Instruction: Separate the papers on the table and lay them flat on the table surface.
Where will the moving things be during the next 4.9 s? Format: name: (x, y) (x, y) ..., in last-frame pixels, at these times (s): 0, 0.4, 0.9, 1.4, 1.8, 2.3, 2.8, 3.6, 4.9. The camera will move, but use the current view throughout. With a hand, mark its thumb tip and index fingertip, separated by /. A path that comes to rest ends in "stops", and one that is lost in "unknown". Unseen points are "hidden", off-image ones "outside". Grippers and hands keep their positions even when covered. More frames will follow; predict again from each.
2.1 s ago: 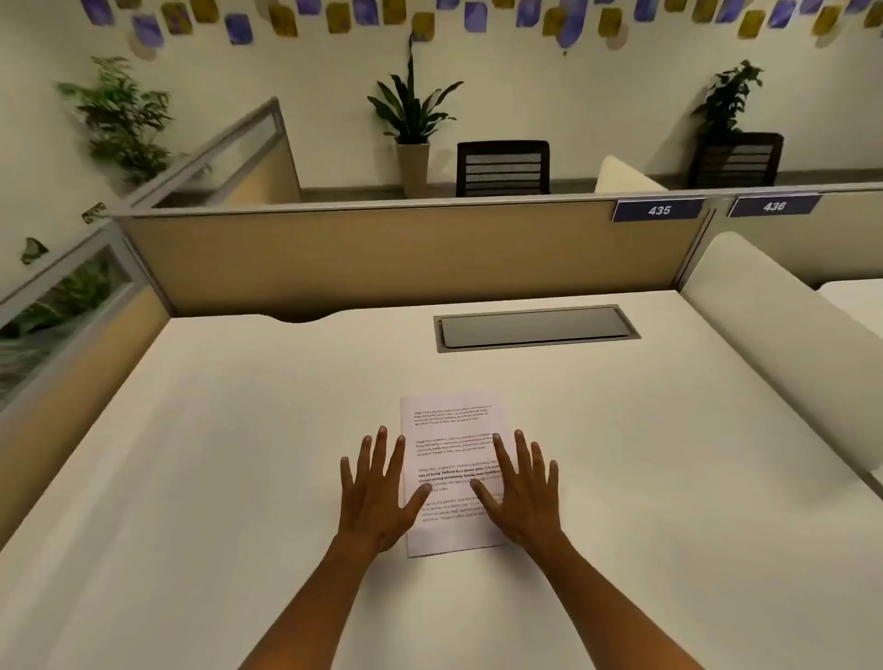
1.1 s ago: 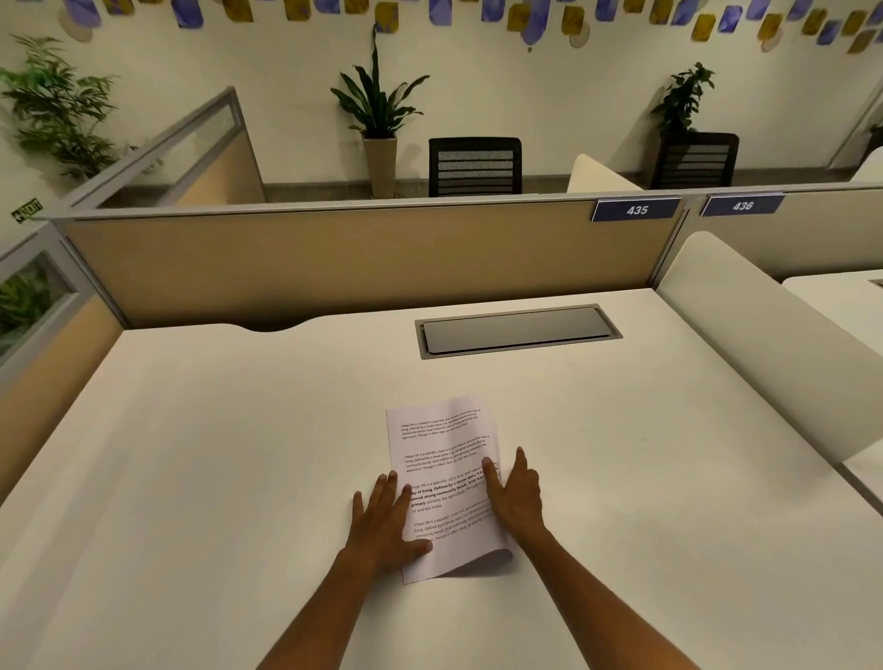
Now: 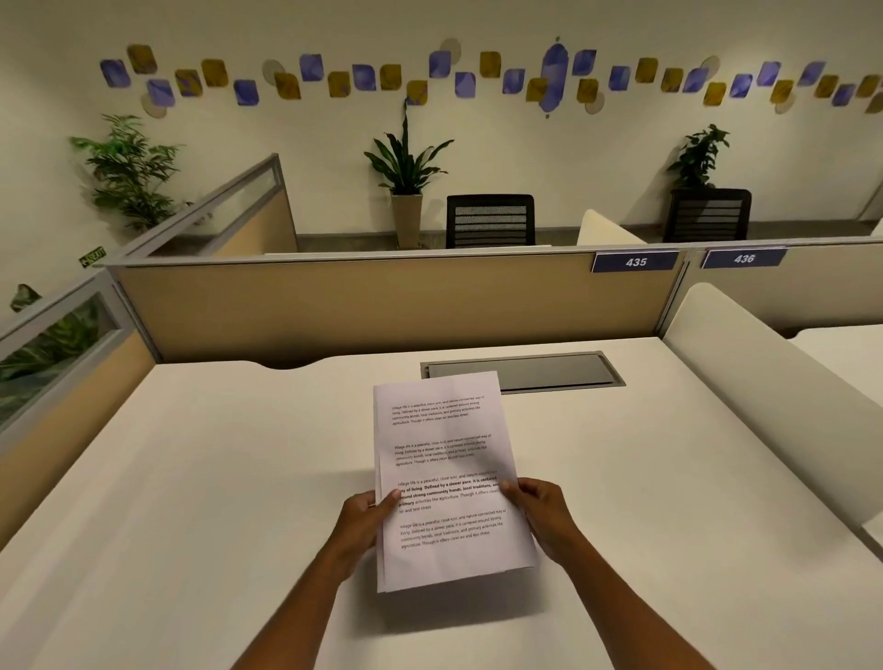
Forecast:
printed white paper sheet: (448, 478) (462, 462) (533, 457) (588, 497) stops
printed white paper sheet: hidden hidden (426, 466) (390, 461) (405, 465) (405, 464) (427, 478) (434, 505) (434, 505)
printed white paper sheet: hidden hidden hidden hidden hidden hidden (316, 482) (274, 497) (280, 529)
left hand: (401, 494)/(404, 498) (416, 480)/(421, 481) (390, 480)/(396, 484) (348, 478)/(354, 480) (364, 481)/(370, 482) (354, 479)/(363, 482) (268, 497)/(282, 502) (215, 515)/(231, 519) (229, 582)/(219, 538)
right hand: (501, 487)/(495, 494) (519, 468)/(508, 475) (591, 472)/(583, 475) (644, 502)/(642, 502) (549, 470)/(554, 462) (459, 475)/(467, 487) (478, 489)/(476, 505) (403, 507)/(411, 503) (319, 573)/(332, 534)

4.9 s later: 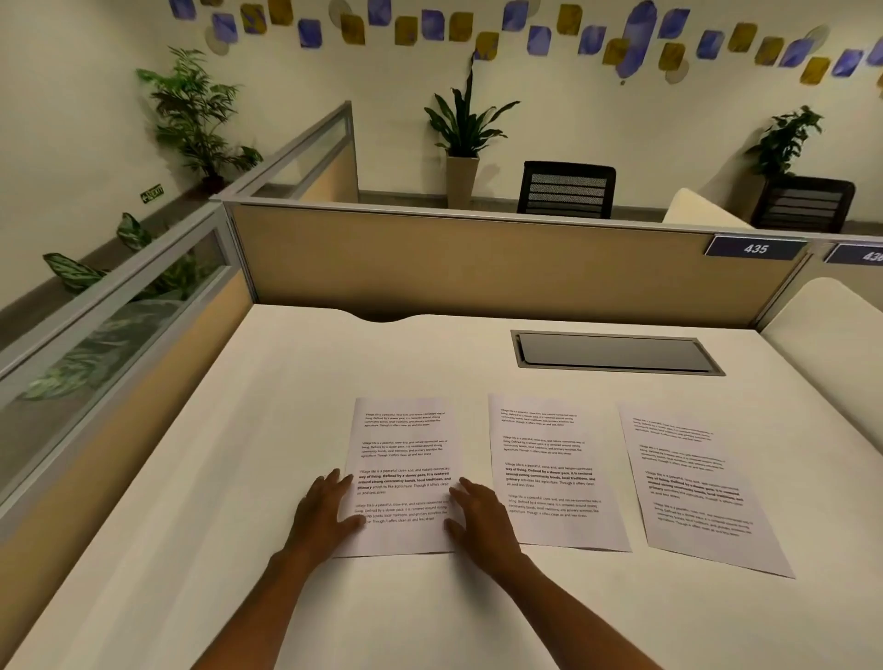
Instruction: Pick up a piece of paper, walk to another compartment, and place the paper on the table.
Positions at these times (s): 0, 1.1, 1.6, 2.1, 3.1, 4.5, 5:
printed white paper sheet: (402, 472) (403, 472) (401, 472) (396, 471) (434, 454) outside hidden
left hand: (364, 514)/(348, 473) (349, 521)/(327, 483) (364, 532)/(342, 488) (366, 532)/(341, 487) (377, 507)/(374, 498) outside outside
right hand: (446, 518)/(453, 484) (463, 509)/(480, 474) (435, 507)/(463, 473) (430, 479)/(460, 472) (483, 502)/(484, 502) outside unknown

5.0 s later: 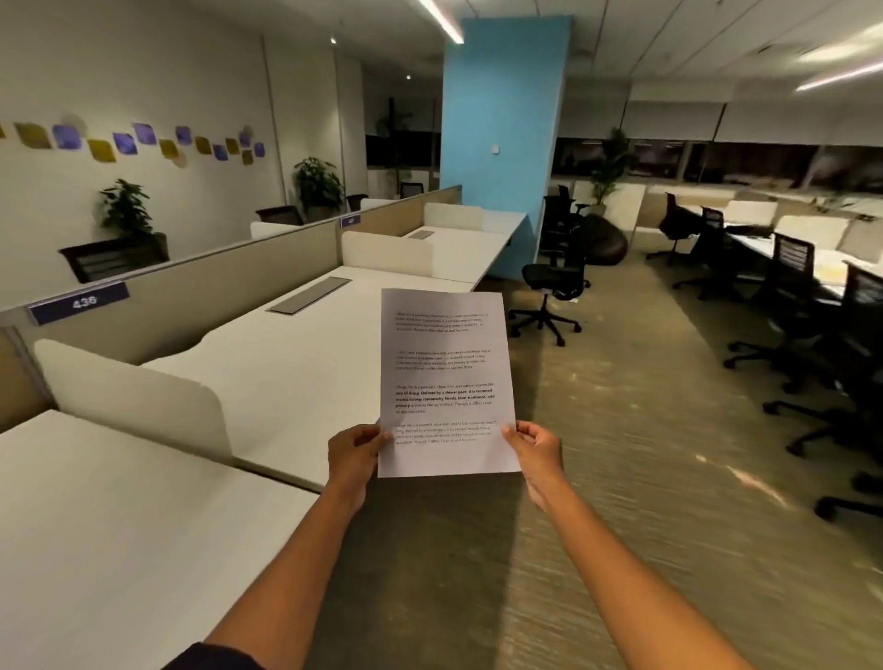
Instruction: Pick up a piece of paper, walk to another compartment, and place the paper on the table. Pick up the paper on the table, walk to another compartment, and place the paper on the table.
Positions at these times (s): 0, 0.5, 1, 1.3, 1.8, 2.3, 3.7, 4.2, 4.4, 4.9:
printed white paper sheet: (446, 383) (488, 298) (490, 274) (479, 256) (418, 259) (355, 280) (354, 317) stops
left hand: (392, 433)/(390, 430) (443, 326)/(443, 325) (458, 296)/(457, 297) (452, 275)/(453, 274) (403, 280)/(404, 279) (356, 297)/(355, 298) (374, 329)/(346, 324) (369, 328)/(346, 324) (365, 322)/(344, 320) (373, 306)/(345, 317)
right hand: (503, 431)/(503, 427) (525, 341)/(529, 342) (521, 302)/(522, 301) (506, 278)/(507, 276) (446, 268)/(445, 267) (385, 280)/(383, 280) (387, 319)/(380, 315) (381, 314)/(371, 311) (380, 310)/(370, 305) (369, 308)/(354, 299)

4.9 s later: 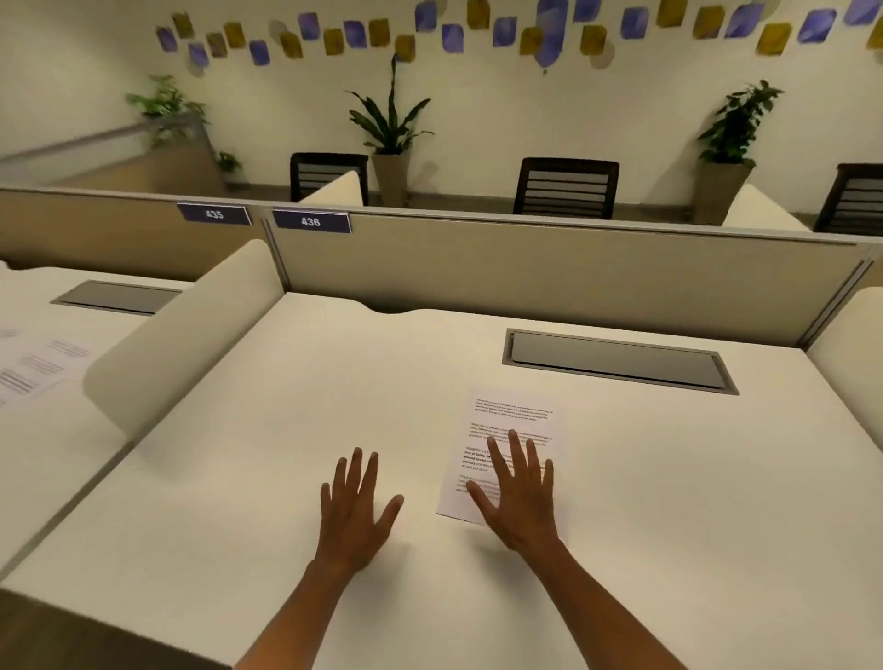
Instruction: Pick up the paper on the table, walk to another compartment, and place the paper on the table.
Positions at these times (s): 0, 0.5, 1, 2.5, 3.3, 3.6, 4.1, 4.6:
left hand: (402, 497)/(370, 451) (124, 576)/(96, 523) outside outside outside outside outside outside
right hand: (472, 483)/(495, 438) (211, 535)/(241, 468) outside outside outside outside outside outside

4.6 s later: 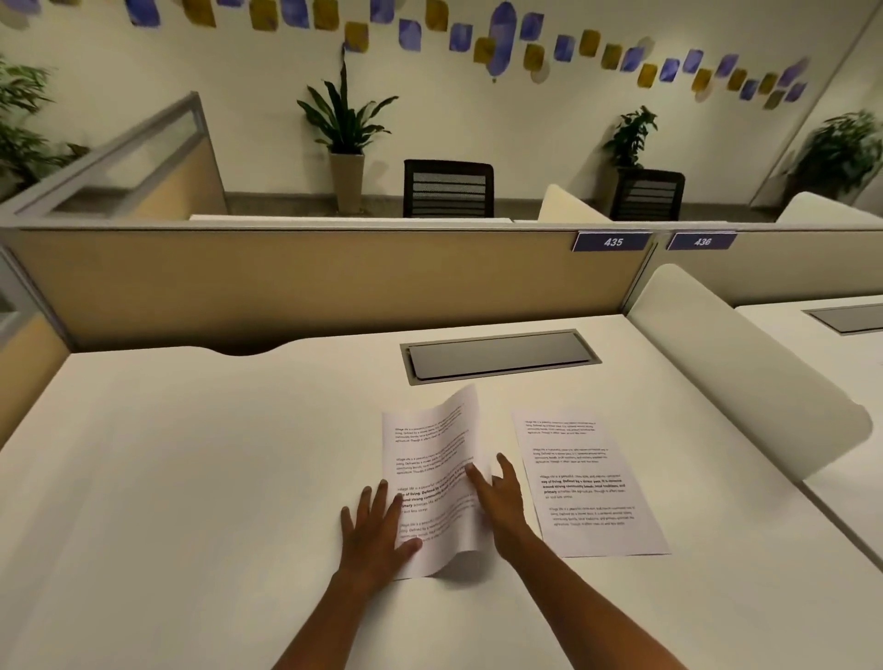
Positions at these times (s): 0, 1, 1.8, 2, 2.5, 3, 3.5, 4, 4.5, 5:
printed white paper sheet: (436, 482) (572, 504) outside outside outside outside outside outside outside outside
left hand: (418, 536)/(396, 491) (515, 528)/(502, 511) outside outside outside outside outside outside outside outside
right hand: (466, 466)/(493, 456) (631, 556)/(624, 553) outside outside outside outside outside outside outside outside

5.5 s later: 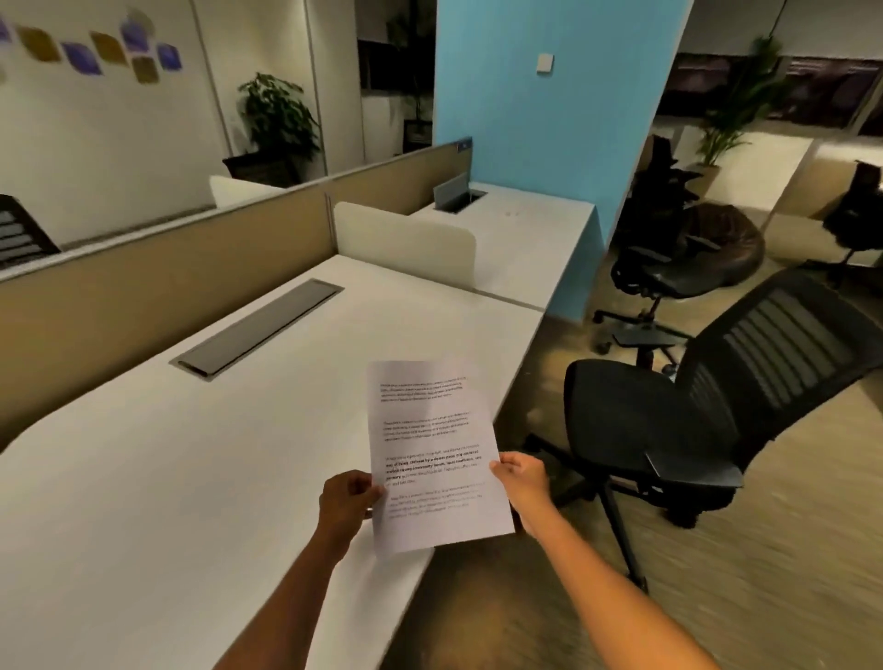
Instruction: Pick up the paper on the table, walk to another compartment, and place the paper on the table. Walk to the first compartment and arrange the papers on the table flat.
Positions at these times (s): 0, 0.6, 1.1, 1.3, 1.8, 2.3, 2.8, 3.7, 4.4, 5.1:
printed white paper sheet: (435, 453) (331, 412) (310, 417) (306, 420) (311, 420) (311, 420) (311, 420) hidden hidden hidden
left hand: (381, 494)/(377, 493) (308, 449)/(300, 453) (321, 452)/(275, 448) (328, 462)/(286, 453) (337, 458)/(287, 443) (342, 455)/(290, 440) (302, 480)/(253, 478) unknown
right hand: (493, 468)/(490, 464) (374, 385)/(372, 385) (361, 399)/(357, 389) (363, 412)/(356, 394) (369, 411)/(362, 391) (371, 420)/(366, 389) (351, 417)/(346, 386) outside unknown

